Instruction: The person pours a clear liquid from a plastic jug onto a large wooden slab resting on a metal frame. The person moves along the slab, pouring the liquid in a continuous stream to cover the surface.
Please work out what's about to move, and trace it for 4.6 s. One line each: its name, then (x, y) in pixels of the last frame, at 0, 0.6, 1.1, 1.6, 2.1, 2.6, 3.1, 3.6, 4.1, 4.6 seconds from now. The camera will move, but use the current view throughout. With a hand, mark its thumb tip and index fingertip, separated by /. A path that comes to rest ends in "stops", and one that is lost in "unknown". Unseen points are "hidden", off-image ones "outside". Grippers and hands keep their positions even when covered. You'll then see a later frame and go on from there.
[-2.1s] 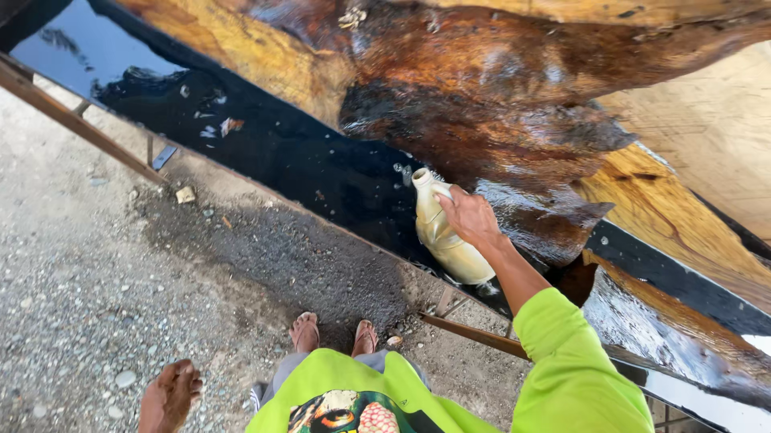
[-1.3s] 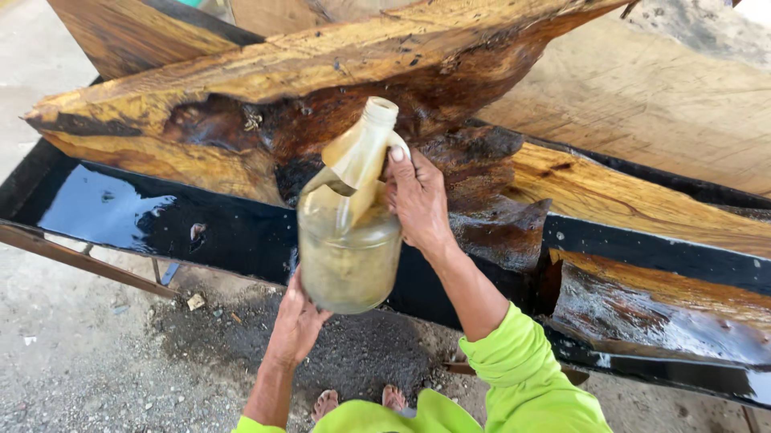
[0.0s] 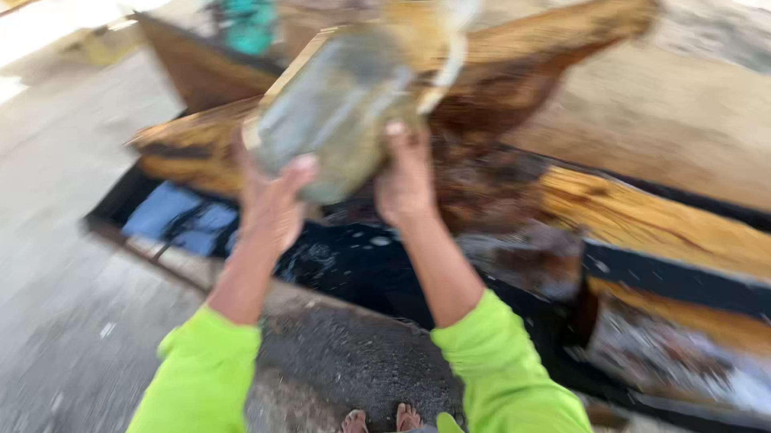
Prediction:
translucent plastic jug: (349, 102) (386, 100) (395, 82) (406, 63) (435, 62) (431, 73) (431, 94) (405, 95) (435, 85) (450, 79)
left hand: (315, 162)/(257, 115) (370, 157)/(277, 95) (375, 130)/(274, 52) (398, 84)/outside (430, 58)/(391, 20) (434, 60)/(401, 38) (427, 140)/(302, 74) (405, 148)/(284, 71) (440, 132)/(327, 41) (458, 112)/(369, 6)
right hand: (396, 124)/(407, 102) (446, 127)/(419, 118) (458, 112)/(419, 104) (477, 92)/(431, 86) (498, 84)/(449, 78) (512, 80)/(448, 66) (493, 115)/(451, 106) (481, 124)/(428, 115) (522, 115)/(472, 97) (541, 106)/(483, 82)

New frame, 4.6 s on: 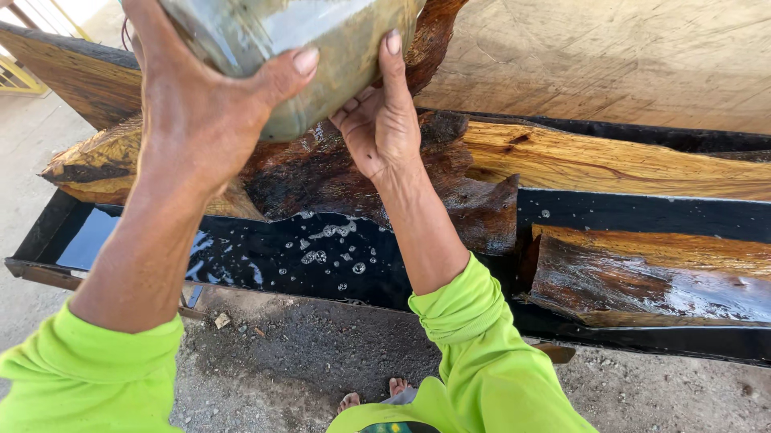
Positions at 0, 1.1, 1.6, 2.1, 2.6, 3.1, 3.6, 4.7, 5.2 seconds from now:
translucent plastic jug: (295, 42) (351, 27) (336, 18) (366, 40) (359, 38) (349, 65) (351, 70) (338, 99) (362, 109)
left hand: (302, 77)/outside outside unknown
right hand: (395, 56)/(359, 41) (436, 10)/(393, 9) outside/(396, 1) (453, 10)/outside (426, 70)/(405, 30) (410, 96)/(391, 63) (406, 103)/(389, 66) (415, 101)/(380, 95) (434, 118)/(399, 110)

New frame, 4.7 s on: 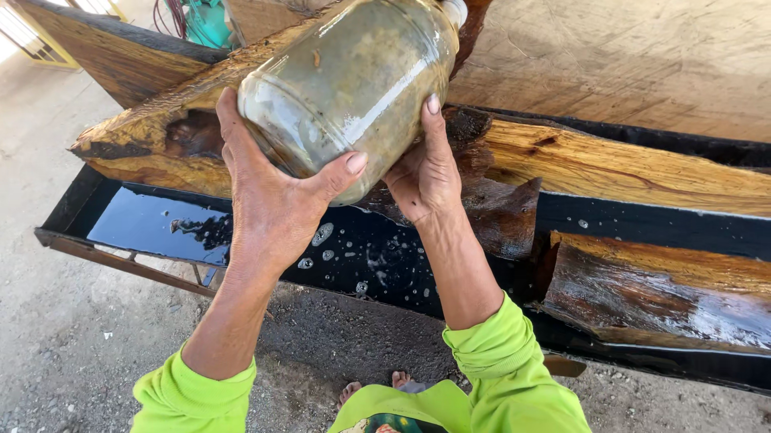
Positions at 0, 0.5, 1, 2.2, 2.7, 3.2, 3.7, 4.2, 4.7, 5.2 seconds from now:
translucent plastic jug: (355, 94) (380, 106) (356, 79) (275, 138) (274, 129) (272, 118) (260, 113) (268, 115) (260, 116) (255, 120)
left hand: (360, 165)/(215, 97) (390, 198)/(261, 131) (354, 174)/(205, 81) (274, 232)/(144, 171) (278, 214)/(138, 152) (272, 213)/(89, 135) (264, 221)/(111, 126) (276, 215)/(142, 121) (279, 211)/(149, 136) (272, 221)/(166, 157)
right hand: (437, 100)/(401, 90) (457, 120)/(420, 107) (456, 88)/(415, 75) (338, 143)/(341, 122) (354, 134)/(344, 117) (378, 104)/(337, 105) (379, 105)/(334, 105) (388, 106)/(336, 106) (381, 105)/(332, 106) (372, 109)/(327, 110)

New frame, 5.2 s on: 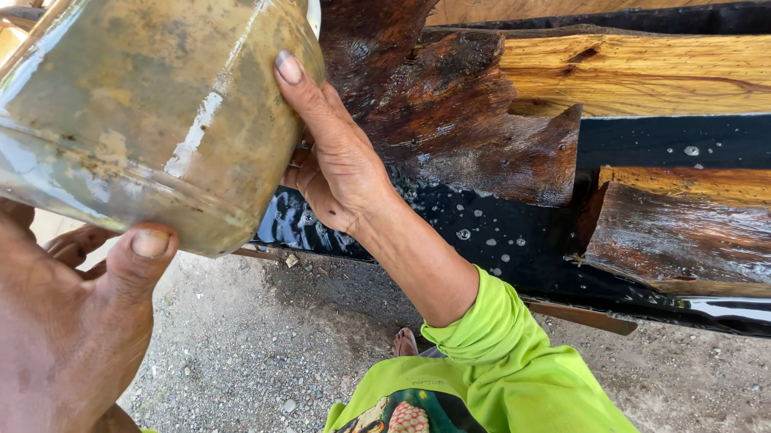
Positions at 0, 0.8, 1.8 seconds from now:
translucent plastic jug: (157, 102) (162, 133) (180, 156)
left hand: (187, 222)/(78, 163) (189, 243)/(93, 200) (208, 254)/(105, 212)
right hand: (291, 59)/(276, 65) (288, 90)/(276, 84) (289, 112)/(279, 103)

